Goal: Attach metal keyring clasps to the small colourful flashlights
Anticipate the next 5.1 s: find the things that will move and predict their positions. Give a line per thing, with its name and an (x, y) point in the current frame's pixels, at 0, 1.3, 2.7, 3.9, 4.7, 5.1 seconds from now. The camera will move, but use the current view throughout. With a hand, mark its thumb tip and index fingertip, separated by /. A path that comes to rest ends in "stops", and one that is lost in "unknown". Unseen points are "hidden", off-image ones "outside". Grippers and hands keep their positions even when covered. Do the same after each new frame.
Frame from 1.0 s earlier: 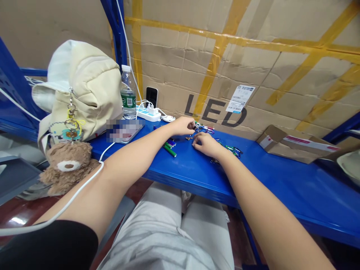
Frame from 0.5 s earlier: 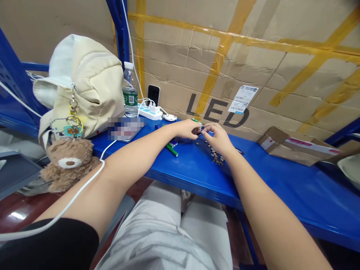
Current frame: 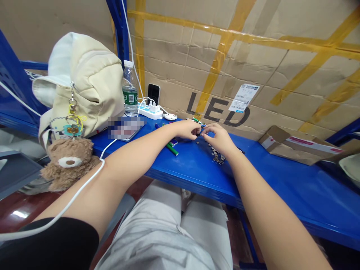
right hand: (203, 134)/(202, 135) (208, 133)/(203, 132) (205, 130)/(204, 130) (206, 131)/(206, 132) (205, 132)/(203, 132) (198, 143)/(198, 143)

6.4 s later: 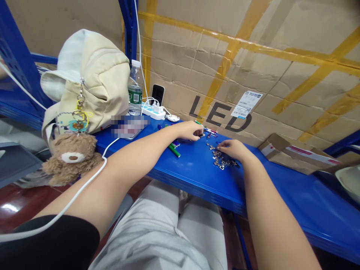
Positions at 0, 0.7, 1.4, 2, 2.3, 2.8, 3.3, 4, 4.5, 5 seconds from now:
small blue flashlight: (201, 134) (201, 136) (202, 136) (207, 141) (208, 143) (211, 140) (215, 140) (210, 137) (214, 132) (209, 140)
metal keyring clasp: hidden hidden (224, 155) (212, 141) (212, 143) (214, 144) (215, 144) (212, 139) hidden hidden
left hand: (197, 138)/(200, 137) (197, 139)/(201, 138) (198, 141)/(202, 139) (201, 143)/(206, 143) (204, 145)/(207, 144) (210, 140)/(211, 139) (213, 137)/(210, 141) (209, 139)/(208, 139) (214, 136)/(213, 136) (207, 142)/(206, 140)
right hand: (218, 147)/(218, 148) (218, 155)/(220, 156) (221, 156)/(225, 156) (210, 142)/(213, 137) (211, 144)/(212, 137) (213, 141)/(216, 135) (215, 141)/(215, 136) (212, 137)/(213, 139) (224, 140)/(226, 138) unknown

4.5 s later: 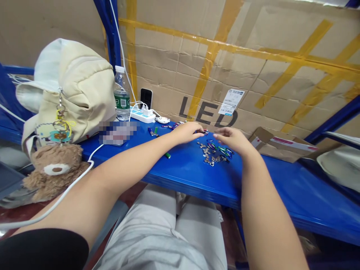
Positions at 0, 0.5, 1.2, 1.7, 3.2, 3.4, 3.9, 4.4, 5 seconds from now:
small blue flashlight: (202, 131) (198, 139) (201, 137) (199, 136) (199, 136) (200, 137) (193, 127) hidden hidden
left hand: (203, 135)/(202, 134) (197, 141)/(196, 140) (202, 138)/(195, 141) (197, 134)/(192, 137) (198, 136)/(196, 138) (199, 136)/(197, 138) (194, 126)/(192, 130) (183, 118)/(185, 118) (162, 139)/(167, 139)

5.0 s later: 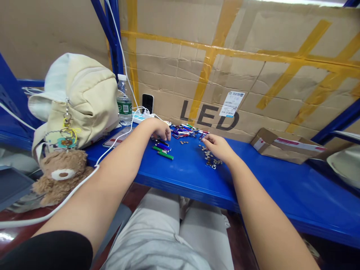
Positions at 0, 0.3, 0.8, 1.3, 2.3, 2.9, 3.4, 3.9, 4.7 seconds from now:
small black flashlight: hidden (166, 145) (181, 139) (188, 140) (190, 143) stops
left hand: (163, 142)/(168, 142) (160, 144)/(166, 144) (177, 142)/(180, 140) (185, 144)/(189, 141) (186, 147)/(191, 144) stops
right hand: (203, 140)/(203, 143) (206, 146)/(205, 148) (203, 149)/(205, 150) (202, 150)/(202, 150) (203, 146)/(201, 144) (202, 150)/(201, 150) unknown

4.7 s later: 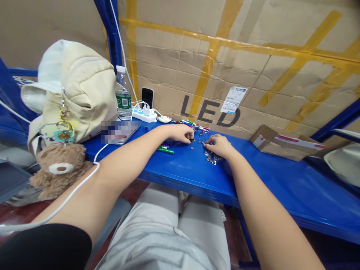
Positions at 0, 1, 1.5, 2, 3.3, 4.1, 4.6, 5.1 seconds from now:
left hand: (188, 143)/(192, 140) (196, 142)/(195, 138) stops
right hand: (204, 145)/(205, 145) (199, 136)/(198, 135) (203, 142)/(203, 141) (202, 137)/(202, 137) (201, 136)/(201, 137) (200, 136)/(196, 135) (201, 137)/(195, 136) (194, 147)/(193, 148)

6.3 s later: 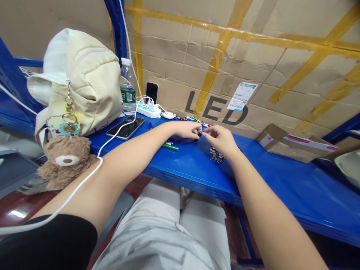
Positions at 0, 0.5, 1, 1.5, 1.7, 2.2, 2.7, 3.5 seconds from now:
metal keyring clasp: hidden hidden (221, 150) (210, 136) (210, 134) (205, 130) (203, 131) (202, 133)
right hand: (204, 134)/(203, 133) (212, 139)/(213, 139) (221, 150)/(221, 149) (209, 138)/(209, 135) (211, 134)/(208, 131) (205, 131)/(204, 130) (203, 131)/(200, 130) (202, 131)/(198, 131)

